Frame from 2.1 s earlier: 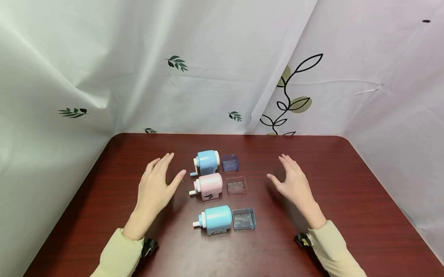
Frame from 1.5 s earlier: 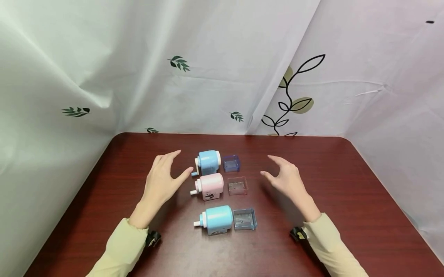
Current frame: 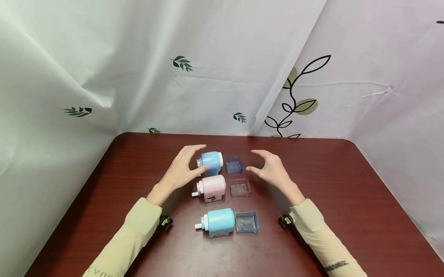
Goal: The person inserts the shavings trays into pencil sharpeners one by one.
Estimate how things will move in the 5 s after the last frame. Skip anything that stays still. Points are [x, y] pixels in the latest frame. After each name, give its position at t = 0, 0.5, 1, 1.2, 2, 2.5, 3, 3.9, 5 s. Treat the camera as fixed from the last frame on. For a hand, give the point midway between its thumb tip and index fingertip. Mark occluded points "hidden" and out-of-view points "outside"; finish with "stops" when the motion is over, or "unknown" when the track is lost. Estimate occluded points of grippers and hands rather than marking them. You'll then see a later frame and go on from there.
left hand: [203, 157] [207, 155] [207, 156] [208, 156] [212, 160] stops
right hand: [247, 160] [242, 162] [240, 163] [239, 164] [236, 166] [234, 164] [231, 165] [231, 165] [227, 164]

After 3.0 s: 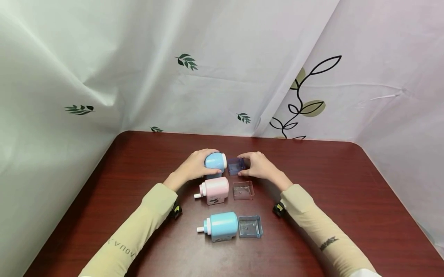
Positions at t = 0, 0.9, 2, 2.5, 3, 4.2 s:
translucent purple-blue shavings tray: [237, 166] [236, 166] [233, 167] [232, 167] [230, 167] [228, 168]
right hand: [235, 167] [234, 167] [230, 166] [227, 167] stops

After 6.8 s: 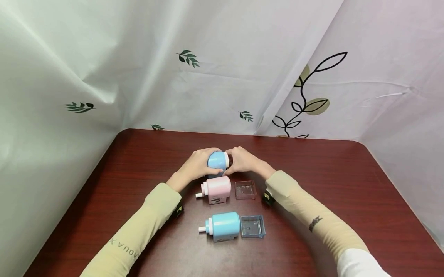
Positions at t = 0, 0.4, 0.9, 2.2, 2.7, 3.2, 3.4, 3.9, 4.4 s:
left hand: [218, 162] [218, 161] [218, 161] [218, 157] [218, 154] [224, 168] [224, 176] [221, 186] [219, 189]
right hand: [219, 168] [218, 168] [218, 168] [228, 159] [237, 152] [245, 160] [246, 165] [245, 184] [245, 192]

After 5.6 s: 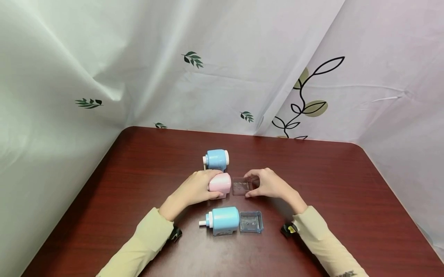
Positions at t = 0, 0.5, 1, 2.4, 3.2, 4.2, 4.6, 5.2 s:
translucent pink shavings tray: [241, 186] [237, 187] [234, 187] [231, 189] stops
right hand: [243, 189] [238, 191] [235, 190] [229, 191] [232, 189] [230, 189] stops

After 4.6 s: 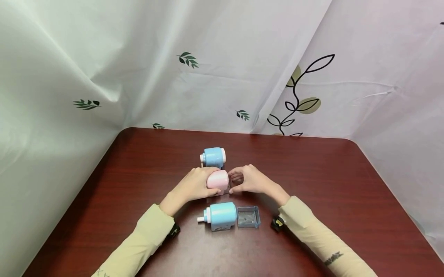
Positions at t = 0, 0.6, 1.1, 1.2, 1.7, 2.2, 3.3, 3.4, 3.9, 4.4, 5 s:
left hand: [217, 183] [217, 183] [217, 183] [218, 183] [218, 183] [218, 183] [217, 183] [217, 183] [221, 177] [228, 186] [229, 200]
right hand: [225, 185] [225, 186] [223, 186] [223, 186] [222, 185] [221, 186] [219, 186] [219, 186] [228, 182] [236, 187] [240, 202]

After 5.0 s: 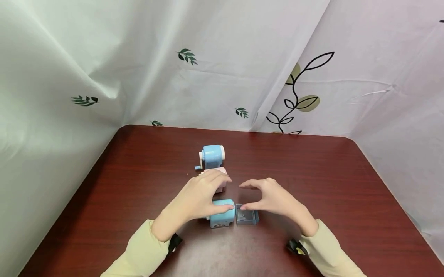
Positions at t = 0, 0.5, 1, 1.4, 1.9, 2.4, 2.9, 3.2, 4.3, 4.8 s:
translucent gray-blue shavings tray: [247, 215] [247, 215] [247, 215] [248, 215] [247, 215] [247, 214] [242, 214] [239, 213] stops
left hand: [228, 197] [231, 210] [228, 213] stops
right hand: [239, 200] [243, 211] [247, 217] [248, 218] [248, 219] [248, 217] [241, 217] [239, 216] [230, 217] [234, 217]

